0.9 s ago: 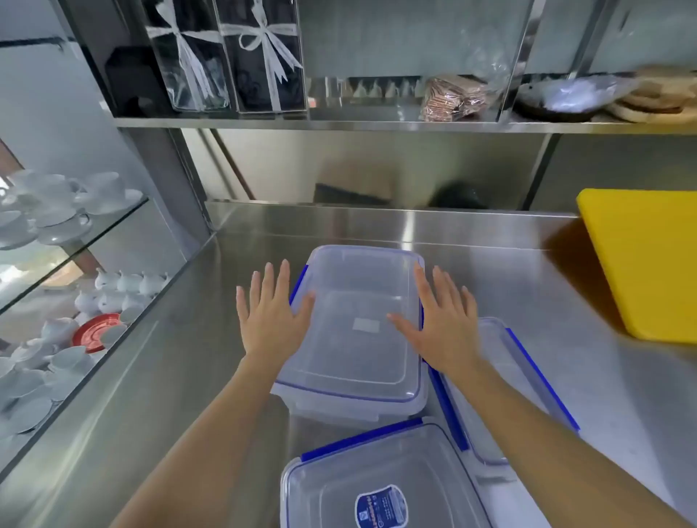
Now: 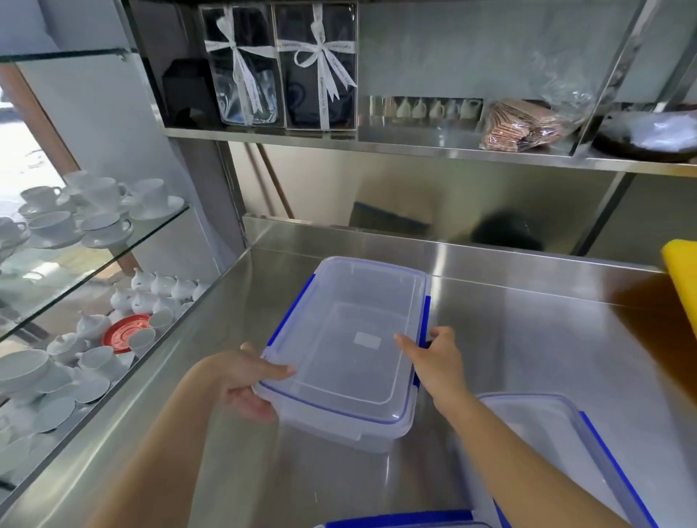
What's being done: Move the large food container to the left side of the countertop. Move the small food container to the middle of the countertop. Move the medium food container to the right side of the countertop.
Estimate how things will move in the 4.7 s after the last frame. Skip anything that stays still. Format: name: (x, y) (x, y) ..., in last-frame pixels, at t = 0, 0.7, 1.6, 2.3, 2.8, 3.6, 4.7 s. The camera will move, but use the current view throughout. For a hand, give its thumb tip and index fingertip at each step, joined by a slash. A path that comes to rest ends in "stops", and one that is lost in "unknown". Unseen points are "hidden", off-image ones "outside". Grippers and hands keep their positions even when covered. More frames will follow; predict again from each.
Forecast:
large clear food container with blue clips: (351, 343) (298, 280) (289, 281) stops
small clear food container with blue clips: (561, 457) (561, 457) (561, 457) (486, 399) (437, 362) (409, 294) (410, 286)
medium clear food container with blue label: (403, 521) (403, 521) (403, 521) (403, 521) (403, 521) hidden outside
left hand: (298, 372)/(264, 357) (279, 322)/(242, 307) (437, 370)/(403, 362) (503, 443)/(468, 394) (436, 419)/(428, 355) (411, 336)/(378, 291) (380, 445)/(368, 419)
right hand: (396, 333)/(418, 331) (327, 320)/(340, 304) (471, 345)/(494, 349) (537, 401)/(544, 401) (468, 424)/(474, 356) (427, 319)/(449, 300) outside/(403, 508)

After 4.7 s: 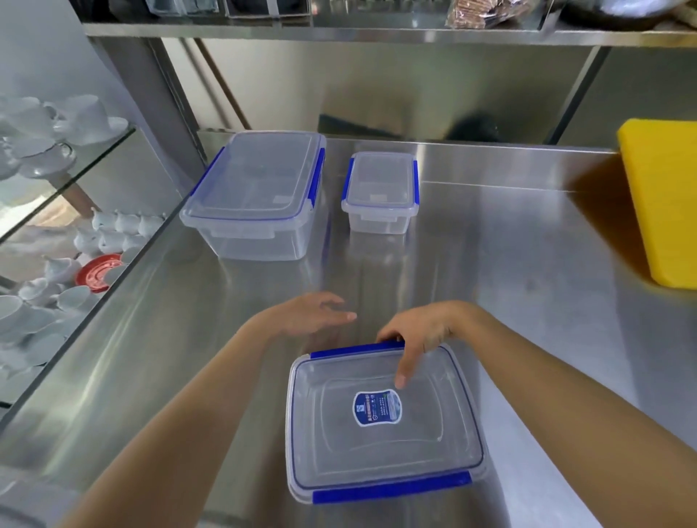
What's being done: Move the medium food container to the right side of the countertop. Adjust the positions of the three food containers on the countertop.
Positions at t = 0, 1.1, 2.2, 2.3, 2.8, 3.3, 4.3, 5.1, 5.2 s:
small clear food container with blue clips: (381, 189) (381, 189) (381, 189) (381, 189) (381, 189) (381, 189) (446, 193) stops
medium clear food container with blue label: (383, 421) (451, 272) (466, 192) (470, 193) (562, 202) (578, 205) stops
left hand: (356, 315)/(346, 302) (453, 324)/(410, 251) (445, 200)/(432, 193) (448, 200)/(440, 193) (549, 213)/(532, 206) (458, 170)/(439, 161) (438, 195)/(422, 182) (376, 149)/(363, 146) (315, 143)/(303, 140)
right hand: (394, 385)/(379, 362) (475, 332)/(491, 261) (481, 214)/(496, 185) (487, 210)/(497, 189) (590, 213)/(596, 199) (534, 184)/(561, 170) (458, 207)/(476, 183) (443, 179)/(455, 172) (406, 179)/(418, 171)

